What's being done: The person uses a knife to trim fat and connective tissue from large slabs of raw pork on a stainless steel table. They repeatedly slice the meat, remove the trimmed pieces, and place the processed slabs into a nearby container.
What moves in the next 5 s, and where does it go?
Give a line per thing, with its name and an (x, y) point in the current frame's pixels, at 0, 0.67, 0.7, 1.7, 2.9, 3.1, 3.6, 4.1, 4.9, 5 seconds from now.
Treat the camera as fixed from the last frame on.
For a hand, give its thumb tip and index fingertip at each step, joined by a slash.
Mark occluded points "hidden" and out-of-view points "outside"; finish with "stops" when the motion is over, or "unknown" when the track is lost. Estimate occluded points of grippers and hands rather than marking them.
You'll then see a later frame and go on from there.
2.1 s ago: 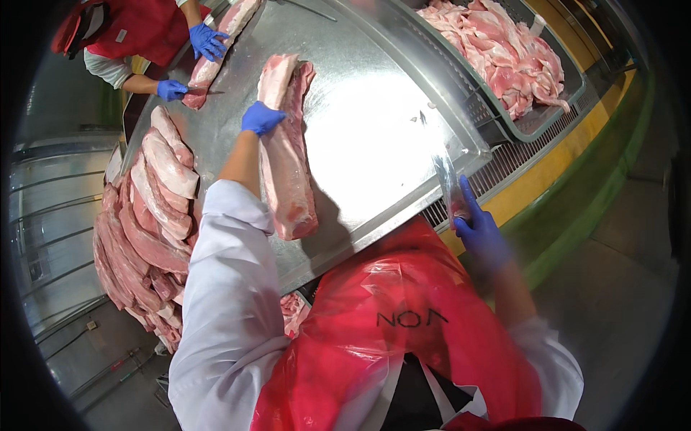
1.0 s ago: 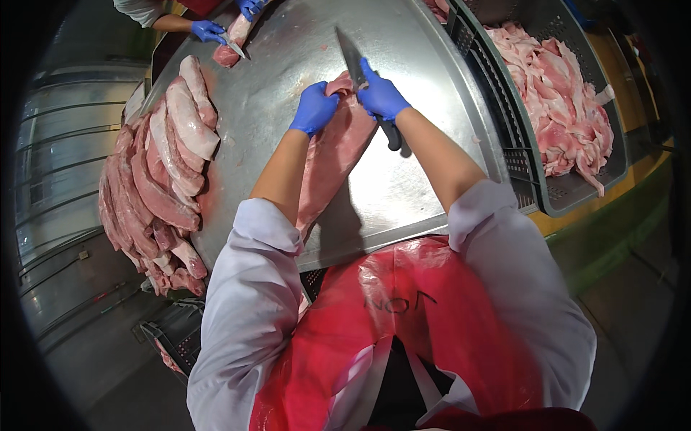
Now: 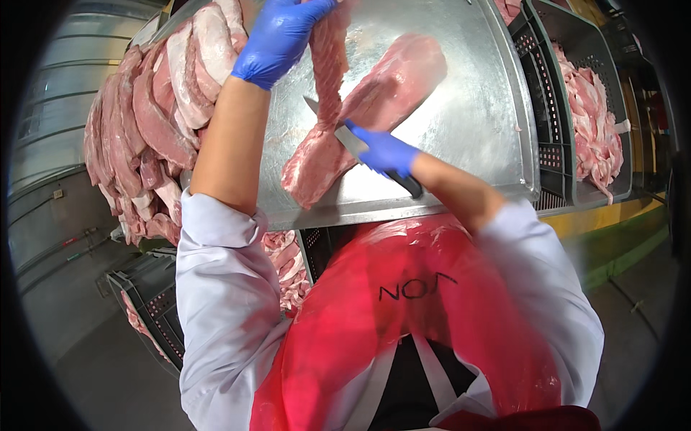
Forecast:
large black-handled knife: (358, 147) (325, 175) (319, 169) (318, 145) (325, 197) (377, 260) (360, 255) (329, 182) (361, 73) (368, 72)
long pork loin slab: (369, 113) (369, 113) (369, 113) (369, 113) (342, 150) (331, 161) (331, 161) (323, 165) (324, 165) (333, 156)
long ragged pork strip: (329, 59) (179, 194) (176, 199) (267, 264) hidden hidden hidden hidden hidden hidden
left hand: (339, 2)/outside (84, 118)/(97, 83) (75, 127)/(88, 90) (250, 260)/(233, 254) (294, 176)/(295, 175) (260, 182)/(261, 182) (258, 242)/(251, 236) (296, 190)/(294, 184) (326, 209)/(300, 187) (342, 186)/(319, 160)
right hand: (359, 148)/(353, 125) (333, 185)/(318, 158) (326, 178)/(311, 153) (320, 145)/(302, 121) (338, 207)/(324, 177) (390, 273)/(372, 236) (366, 262)/(350, 228) (334, 202)/(333, 161) (358, 83)/(336, 58) (367, 81)/(344, 57)

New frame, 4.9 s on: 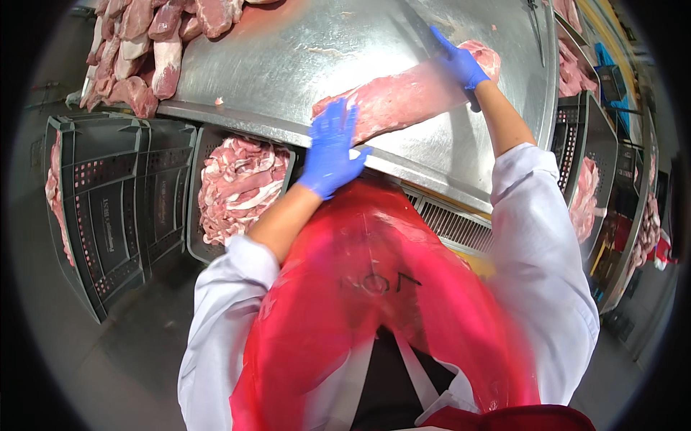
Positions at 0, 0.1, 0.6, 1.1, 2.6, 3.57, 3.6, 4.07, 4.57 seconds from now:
large black-handled knife: (445, 52) (447, 55) (411, 65) (380, 70) (418, 115) (512, 134) (511, 132) (509, 126) (509, 122)
long pork loin slab: (408, 95) (412, 94) (427, 98) (428, 89) (428, 89) (504, 106) (504, 106) (489, 121) (518, 124)
left hand: (354, 144)/(343, 108) (377, 131)/(372, 95) (329, 102)/(298, 76) (317, 109)/(302, 102) (360, 104)/(358, 105) (415, 119)/(437, 84) (414, 122)/(436, 87) (497, 91)/(493, 79) (497, 89)/(493, 89)
right hand: (437, 57)/(434, 28) (441, 61)/(437, 32) (418, 72)/(406, 43) (417, 81)/(382, 63) (444, 133)/(422, 110) (509, 136)/(531, 125) (510, 132)/(531, 121) (504, 128)/(527, 117) (502, 127)/(522, 117)

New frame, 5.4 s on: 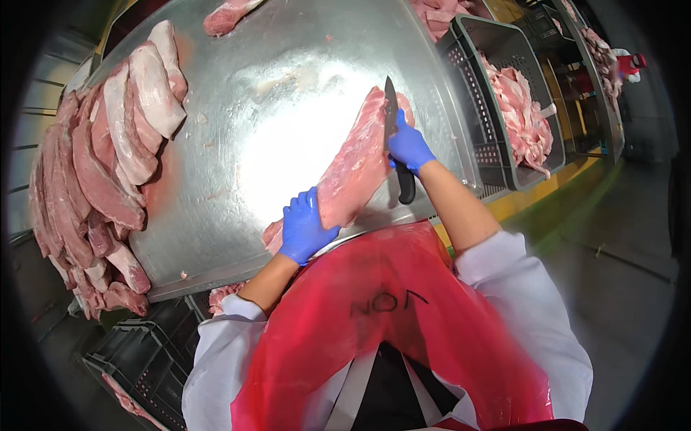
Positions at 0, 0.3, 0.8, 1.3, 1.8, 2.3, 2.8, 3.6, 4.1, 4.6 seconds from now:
large black-handled knife: (394, 138) (396, 130) (389, 158) (431, 207) (431, 164) (394, 152) (369, 140) (390, 192) (318, 201) (361, 169)
long pork loin slab: (348, 175) (345, 183) (337, 186) (331, 184) (344, 163) (354, 162) (352, 168) (319, 192) stops
tapered pink pork strip: hidden hidden (346, 125) (346, 125) (347, 108) (352, 110) (352, 114) (309, 121) (263, 130) (234, 346)
left hand: (334, 230)/(311, 192) (337, 231)/(317, 191) (333, 230)/(323, 193) (343, 165)/(333, 143) (345, 103)/(339, 108) (349, 106)/(342, 114) (345, 112)/(342, 119) (305, 92)/(302, 97) (239, 107)/(241, 104) (220, 341)/(215, 343)
right hand: (388, 131)/(404, 105) (387, 134)/(407, 109) (383, 152)/(391, 120) (428, 220)/(435, 175) (429, 174)/(439, 138) (392, 145)/(378, 115) (385, 151)/(361, 122) (393, 190)/(357, 168) (336, 208)/(304, 187) (380, 185)/(356, 151)

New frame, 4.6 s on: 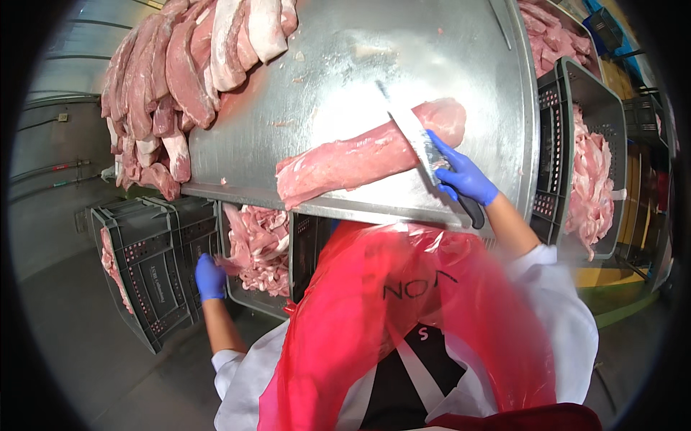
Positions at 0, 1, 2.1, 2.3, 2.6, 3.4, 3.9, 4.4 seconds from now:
large black-handled knife: (428, 154) (492, 239) (497, 205) (483, 148) (469, 140) (429, 183) (480, 182) (440, 154)
long pork loin slab: (367, 154) (392, 119) (440, 153) (426, 144) (408, 128) (388, 133) (426, 139) (445, 141)
left hand: (226, 247)/(221, 246) (376, 133)/(400, 116) (396, 160)/(402, 128) (384, 148)/(386, 112) (389, 135)/(389, 108) (397, 135)/(392, 112) (442, 116)/(434, 112) (434, 100)/(430, 104)
right hand: (438, 177)/(430, 136) (484, 246)/(512, 223) (493, 201)/(512, 178) (479, 145)/(496, 120) (464, 143)/(485, 118) (424, 190)/(446, 162) (477, 175)/(500, 152) (439, 161)/(443, 129)

